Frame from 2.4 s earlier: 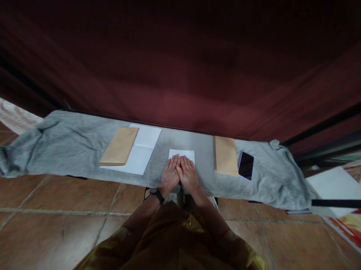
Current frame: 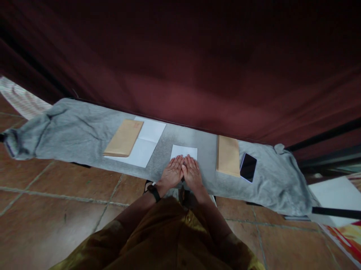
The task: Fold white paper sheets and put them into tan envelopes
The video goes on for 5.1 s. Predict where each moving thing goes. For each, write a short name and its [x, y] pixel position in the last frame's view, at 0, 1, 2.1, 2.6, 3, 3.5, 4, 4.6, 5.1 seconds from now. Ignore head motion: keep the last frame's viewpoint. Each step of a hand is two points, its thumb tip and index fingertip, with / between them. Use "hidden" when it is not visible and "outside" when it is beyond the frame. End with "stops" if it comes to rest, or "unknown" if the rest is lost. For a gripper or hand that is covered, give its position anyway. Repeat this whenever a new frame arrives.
folded white paper sheet: [184, 155] [184, 155] [184, 155] [184, 155] [184, 155] [185, 154] [186, 157] [188, 160] [189, 161]
left hand: [182, 171]/[184, 160] [182, 169]/[183, 158] [180, 158]/[181, 150] [179, 161]/[177, 150] [175, 164]/[179, 155] [174, 162]/[180, 156] [177, 150]/[176, 146] [177, 156]/[179, 149] [179, 160]/[182, 155]
right hand: [184, 168]/[185, 159] [187, 168]/[190, 159] [184, 157]/[187, 150] [191, 157]/[194, 150] [193, 158]/[194, 151] [190, 164]/[191, 155] [199, 154]/[198, 157] [201, 157]/[202, 152] [186, 170]/[187, 161]

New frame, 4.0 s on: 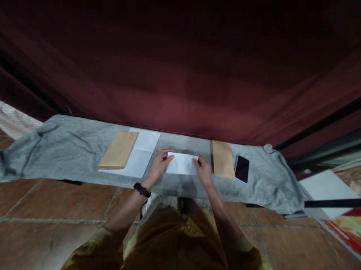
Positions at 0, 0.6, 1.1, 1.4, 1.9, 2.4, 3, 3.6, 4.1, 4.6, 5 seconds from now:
left hand: [173, 158]/[171, 154] [173, 164]/[174, 156] [175, 167]/[178, 163] [185, 181]/[183, 169] [182, 182]/[176, 169] [186, 176]/[184, 165] [181, 176]/[185, 164] [179, 170]/[177, 161] [186, 170]/[186, 160] [181, 170]/[185, 161] [182, 169]/[182, 159]
right hand: [194, 160]/[193, 163] [196, 163]/[197, 158] [183, 177]/[183, 168] [183, 181]/[182, 170] [189, 180]/[194, 169] [191, 180]/[195, 170] [182, 172]/[182, 163] [189, 171]/[191, 162] [190, 171]/[192, 161] [184, 168]/[184, 161] [186, 168]/[188, 160]

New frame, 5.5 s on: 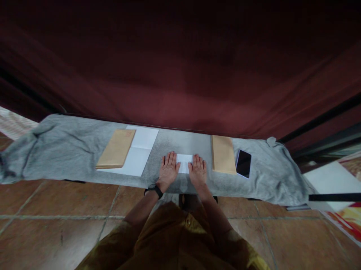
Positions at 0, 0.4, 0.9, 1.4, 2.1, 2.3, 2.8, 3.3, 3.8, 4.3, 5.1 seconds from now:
left hand: [178, 164]/[175, 154] [182, 168]/[178, 158] [178, 169]/[176, 158] [177, 178]/[178, 168] [179, 179]/[177, 166] [188, 177]/[186, 164] [184, 172]/[184, 161] [181, 170]/[181, 160] [186, 166]/[186, 158] [185, 165]/[182, 156] [179, 164]/[176, 155]
right hand: [190, 164]/[194, 156] [190, 165]/[194, 156] [184, 169]/[187, 159] [181, 175]/[183, 165] [188, 177]/[191, 166] [191, 178]/[191, 166] [189, 172]/[188, 163] [185, 166]/[186, 159] [188, 168]/[187, 158] [188, 167]/[188, 158] [187, 164]/[191, 156]

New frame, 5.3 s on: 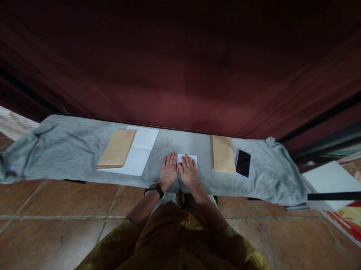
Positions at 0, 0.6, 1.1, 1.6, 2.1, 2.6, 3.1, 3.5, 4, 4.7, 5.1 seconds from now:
left hand: [178, 165]/[176, 155] [177, 164]/[174, 155] [177, 162]/[179, 153] [179, 157]/[183, 156] [180, 169]/[184, 168] [178, 177]/[182, 169] [179, 181]/[176, 168] [178, 179]/[175, 167] [180, 181]/[184, 168] [176, 179]/[175, 167] [185, 173]/[186, 162]
right hand: [181, 166]/[182, 158] [188, 167]/[192, 158] [189, 167]/[193, 158] [192, 167]/[195, 158] [205, 167]/[204, 159] [182, 177]/[182, 167] [185, 180]/[190, 169] [187, 180]/[192, 169] [182, 176]/[183, 166] [187, 178]/[189, 167] [188, 178]/[189, 168]

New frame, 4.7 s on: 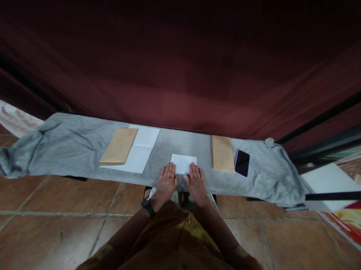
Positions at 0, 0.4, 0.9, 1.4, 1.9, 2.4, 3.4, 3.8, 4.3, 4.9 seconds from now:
left hand: [176, 177]/[175, 165] [185, 172]/[186, 161] [182, 171]/[186, 161] [180, 167]/[180, 157] [179, 167]/[176, 157] [179, 170]/[178, 160] [182, 183]/[185, 172] [182, 186]/[186, 175] [182, 187]/[185, 174] [180, 188]/[179, 173]
right hand: [186, 177]/[189, 166] [187, 177]/[189, 166] [184, 169]/[183, 161] [184, 166]/[187, 158] [190, 168]/[193, 159] [192, 169]/[195, 160] [185, 182]/[187, 171] [189, 184]/[192, 172] [184, 182]/[185, 170] [187, 183]/[190, 171]

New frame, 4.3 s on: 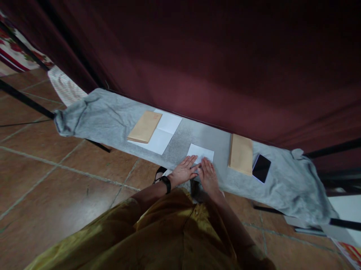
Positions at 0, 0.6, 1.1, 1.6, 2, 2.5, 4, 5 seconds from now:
left hand: [196, 175]/[201, 164] [194, 175]/[195, 162] [198, 166]/[198, 155] [198, 160]/[202, 152] [197, 157]/[198, 148] [196, 156]/[194, 146] [191, 157]/[192, 149] [202, 160]/[201, 151]
right hand: [200, 171]/[202, 160] [202, 172]/[206, 162] [203, 172]/[208, 163] [201, 160]/[201, 153] [200, 157]/[202, 150] [205, 160]/[210, 152] [208, 163]/[210, 155] [210, 164]/[212, 156]

